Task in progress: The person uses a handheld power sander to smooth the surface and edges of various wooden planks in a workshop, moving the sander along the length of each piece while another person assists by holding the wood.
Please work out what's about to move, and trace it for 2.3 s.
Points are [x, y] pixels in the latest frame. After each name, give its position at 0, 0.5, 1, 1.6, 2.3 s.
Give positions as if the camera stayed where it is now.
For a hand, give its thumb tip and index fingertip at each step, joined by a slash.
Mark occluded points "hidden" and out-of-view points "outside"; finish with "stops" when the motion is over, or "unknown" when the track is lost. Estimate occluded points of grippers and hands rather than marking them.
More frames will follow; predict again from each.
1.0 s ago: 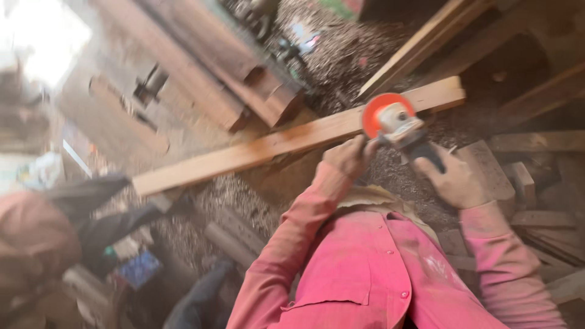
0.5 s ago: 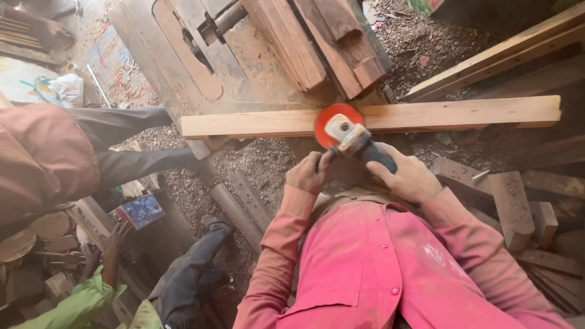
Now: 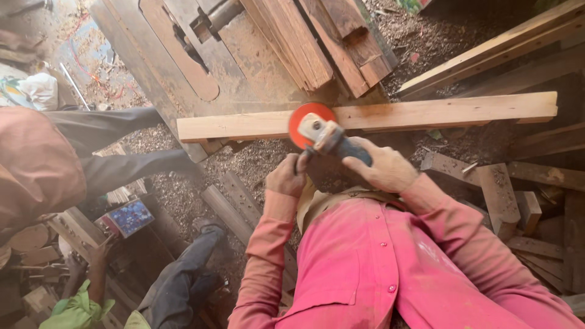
handheld power sander with orange disc: [325, 136] [370, 136] [351, 142] [173, 150] [243, 149]
left hand: [303, 157]/[299, 161] [347, 154]/[337, 158] [328, 162]/[320, 163] [165, 172]/[170, 178] [221, 170]/[223, 171]
right hand: [346, 161]/[351, 138] [393, 163]/[397, 143] [370, 173]/[376, 152] [184, 168]/[199, 146] [261, 189]/[268, 152]

